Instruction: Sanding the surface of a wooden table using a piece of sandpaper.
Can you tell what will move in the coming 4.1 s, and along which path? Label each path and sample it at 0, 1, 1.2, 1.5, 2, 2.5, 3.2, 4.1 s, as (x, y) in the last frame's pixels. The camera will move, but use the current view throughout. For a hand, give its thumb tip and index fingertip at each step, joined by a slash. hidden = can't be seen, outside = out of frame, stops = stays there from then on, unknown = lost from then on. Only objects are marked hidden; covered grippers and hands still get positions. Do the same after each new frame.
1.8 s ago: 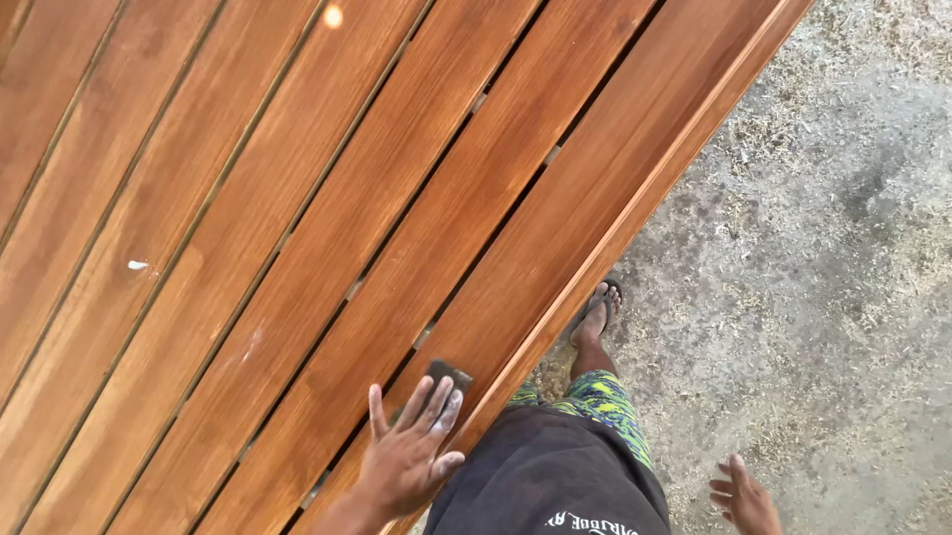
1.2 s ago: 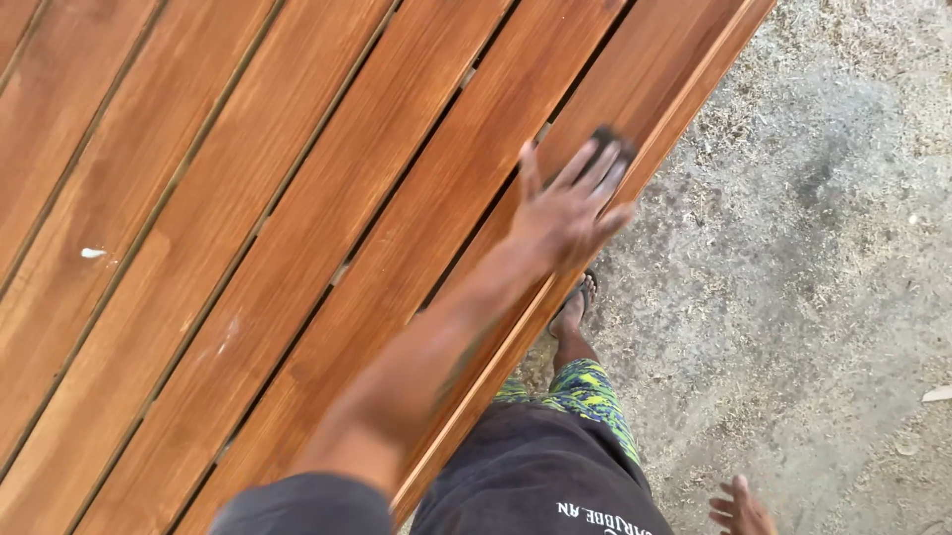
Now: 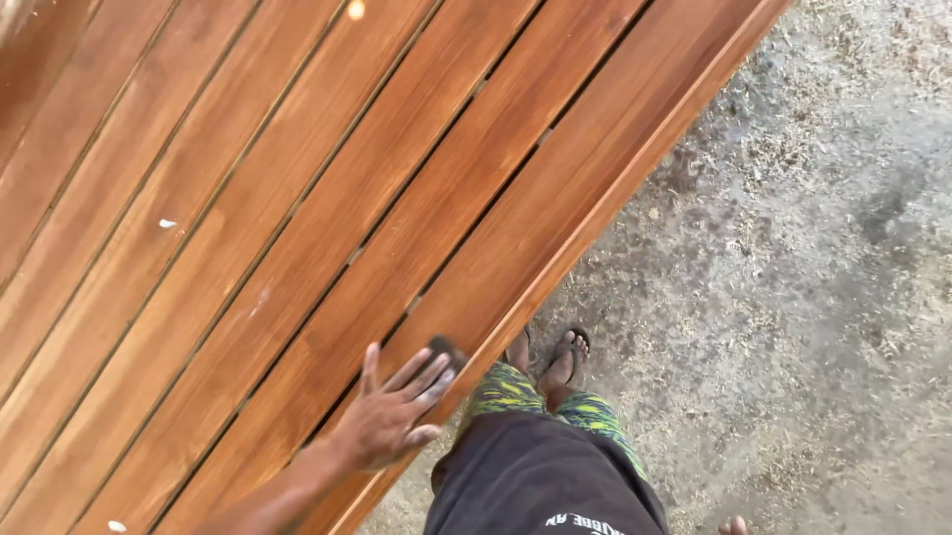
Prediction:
folded dark sandpaper: (442, 358) (372, 443) (384, 431) (539, 211) (388, 412) (537, 149) (355, 415) (332, 456)
left hand: (435, 433)/(450, 374) (360, 531)/(384, 457) (373, 507)/(399, 438) (554, 263)/(558, 212) (381, 475)/(397, 423) (549, 198)/(551, 154) (364, 480)/(366, 423) (335, 529)/(345, 470)
right hand: (752, 473)/(725, 483) (662, 449)/(649, 459) (659, 439)/(642, 436) (686, 514)/(669, 514) (641, 490)/(628, 497) (695, 532)/(680, 531) (634, 484)/(618, 484) (632, 472)/(620, 478)

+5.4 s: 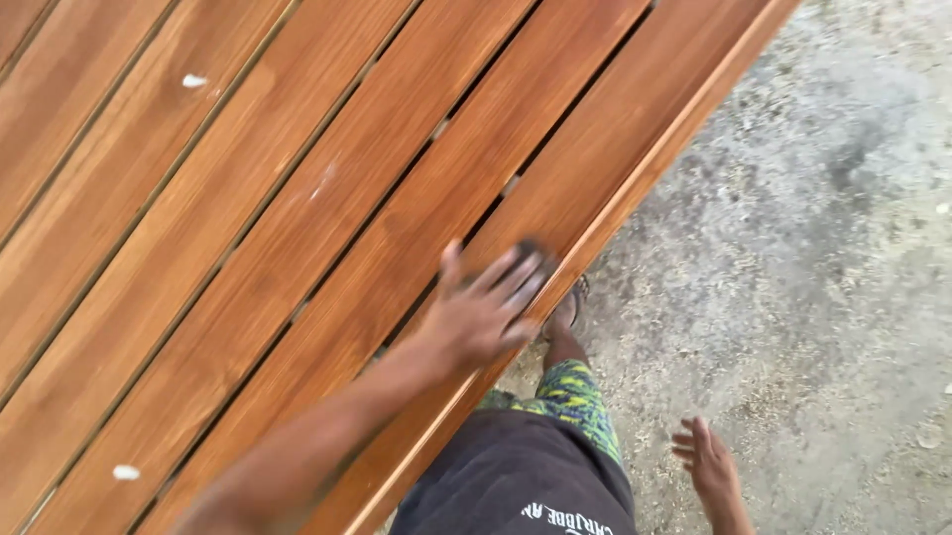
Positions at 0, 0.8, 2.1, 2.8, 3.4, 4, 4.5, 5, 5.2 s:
folded dark sandpaper: (530, 260) (404, 393) outside (388, 427) (390, 373) outside (380, 450) outside outside
left hand: (539, 324)/(537, 272) (404, 469)/(424, 403) unknown
right hand: (703, 422)/(677, 423) (653, 316)/(662, 313) outside (458, 469)/(397, 433) (462, 417)/(395, 387) outside (453, 490)/(387, 456) outside outside

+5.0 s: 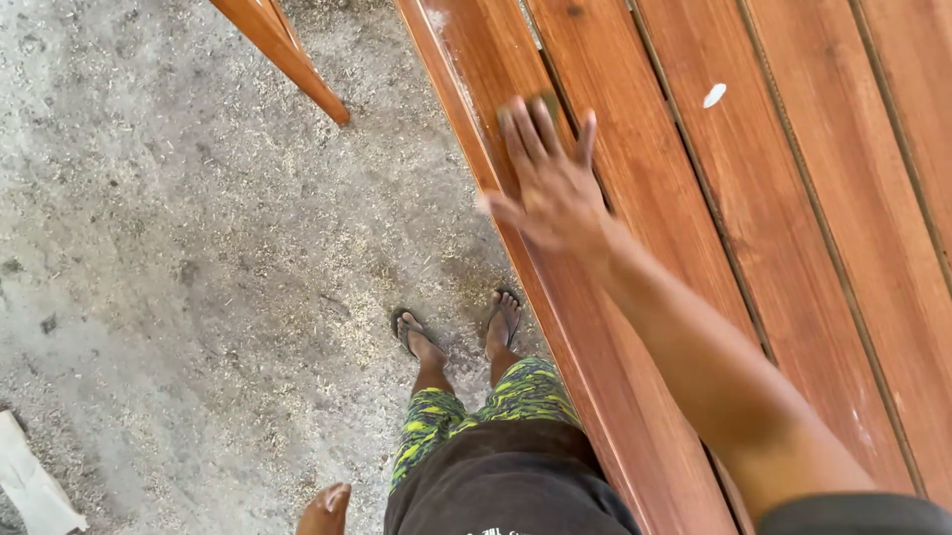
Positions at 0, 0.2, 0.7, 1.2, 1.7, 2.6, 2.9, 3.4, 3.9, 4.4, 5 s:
folded dark sandpaper: (530, 114) (593, 317) (496, 107) (509, 154) outside outside (520, 148) outside outside outside outside
left hand: (348, 485)/(343, 486) (352, 464)/(349, 467) (341, 430)/(346, 415) (285, 388)/(288, 384) (175, 272)/(183, 262) (141, 113)/(152, 115) (229, 307)/(225, 315) (179, 90)/(190, 96) (206, 320)/(214, 319) (235, 268)/(238, 273) (225, 257)/(230, 260)
right hand: (485, 202)/(508, 122) (549, 405)/(575, 312) (462, 195)/(476, 111) (473, 241)/(489, 159) outside (386, 75)/outside (475, 229)/(491, 158) (369, 15)/outside outside outside (410, 34)/outside

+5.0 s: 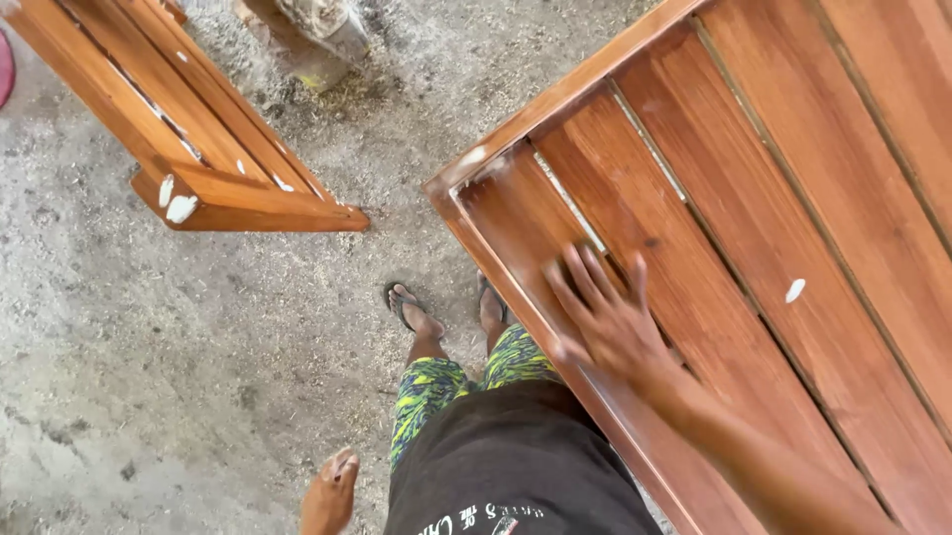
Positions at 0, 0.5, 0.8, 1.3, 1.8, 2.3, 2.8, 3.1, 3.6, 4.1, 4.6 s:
folded dark sandpaper: (574, 263) (550, 220) (723, 393) (516, 176) (493, 195) (507, 208) (510, 209) (505, 209) (513, 228) (495, 212) (488, 220)
left hand: (353, 462)/(349, 454) (353, 438)/(352, 433) (374, 392)/(369, 387) (339, 440)/(335, 436) (359, 455)/(356, 452) (359, 474)/(358, 470) (359, 462)/(357, 458) (362, 460)/(358, 455) (365, 461)/(364, 458) (370, 456)/(365, 455) (371, 465)/(367, 464)
right hand: (555, 347)/(553, 272) (526, 308)/(529, 232) (671, 463)/(682, 391) (485, 258)/(495, 190) (473, 262)/(475, 201) (483, 262)/(488, 214) (476, 279)/(477, 214) (487, 290)/(483, 221) (487, 290)/(487, 216) (470, 277)/(473, 211) (472, 294)/(471, 224)

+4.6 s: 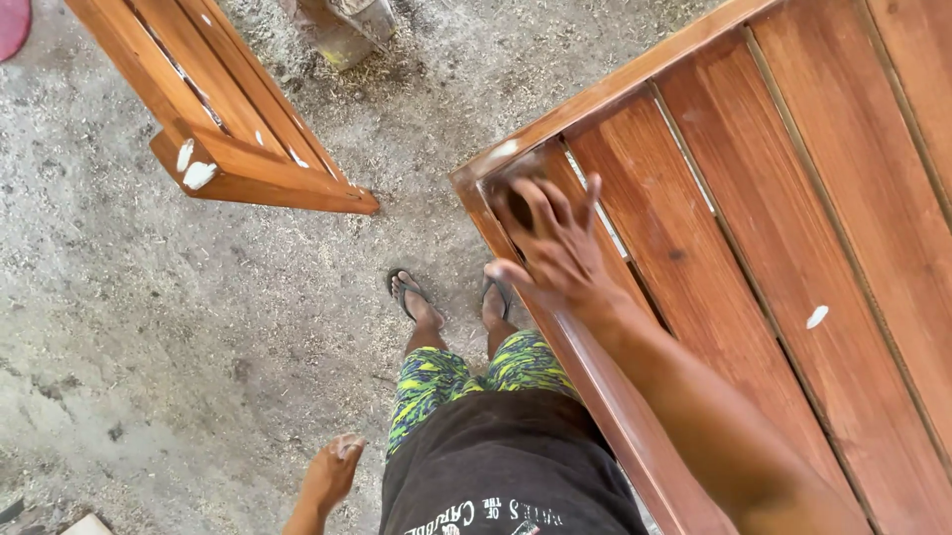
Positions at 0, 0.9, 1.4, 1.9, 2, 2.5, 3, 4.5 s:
folded dark sandpaper: (519, 189) (544, 181) (550, 177) (545, 173) (544, 182) (551, 175) (547, 179) (528, 201)
right hand: (494, 265)/(498, 193) (515, 243)/(534, 175) (515, 239)/(539, 175) (507, 236)/(536, 174) (509, 243)/(539, 181) (507, 235)/(539, 172) (514, 245)/(543, 186) (496, 249)/(508, 207)

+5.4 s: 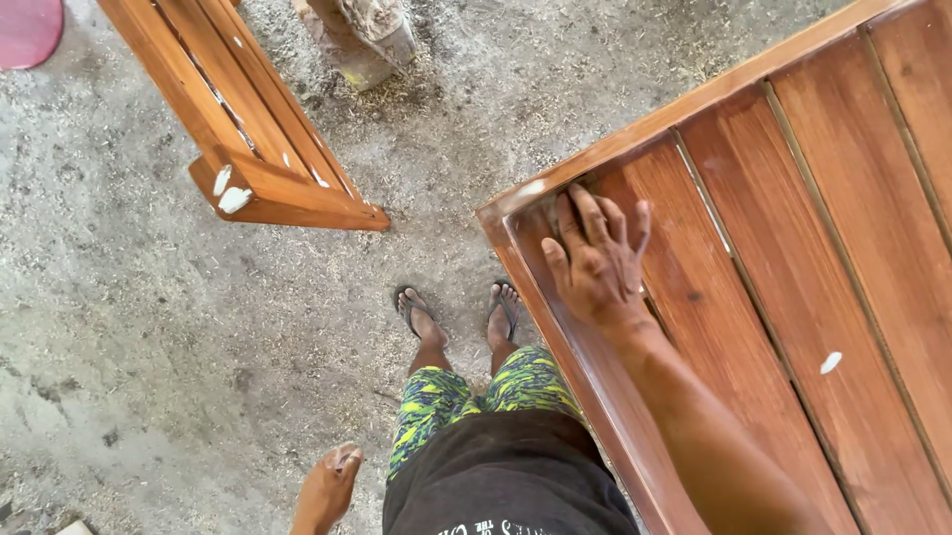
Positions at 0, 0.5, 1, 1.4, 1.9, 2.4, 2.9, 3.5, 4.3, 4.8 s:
folded dark sandpaper: (571, 205) (617, 276) (589, 242) (623, 303) (670, 354) (627, 265) outside (720, 295) (731, 195) (751, 139)
left hand: (357, 450)/(353, 447) (354, 449)/(350, 444) (346, 420)/(346, 411) (348, 403)/(342, 398) (337, 383)/(338, 376) (376, 318)/(378, 307) (391, 308)/(392, 296) (626, 276)/(644, 247) (708, 287)/(737, 209) (740, 229)/(756, 145)
right hand: (544, 238)/(555, 201) (594, 332)/(600, 275) (551, 331)/(560, 250) (571, 382)/(593, 298) (611, 410)/(647, 342) (557, 322)/(593, 257) outside (740, 286)/(768, 277) (831, 530)/outside (800, 533)/outside

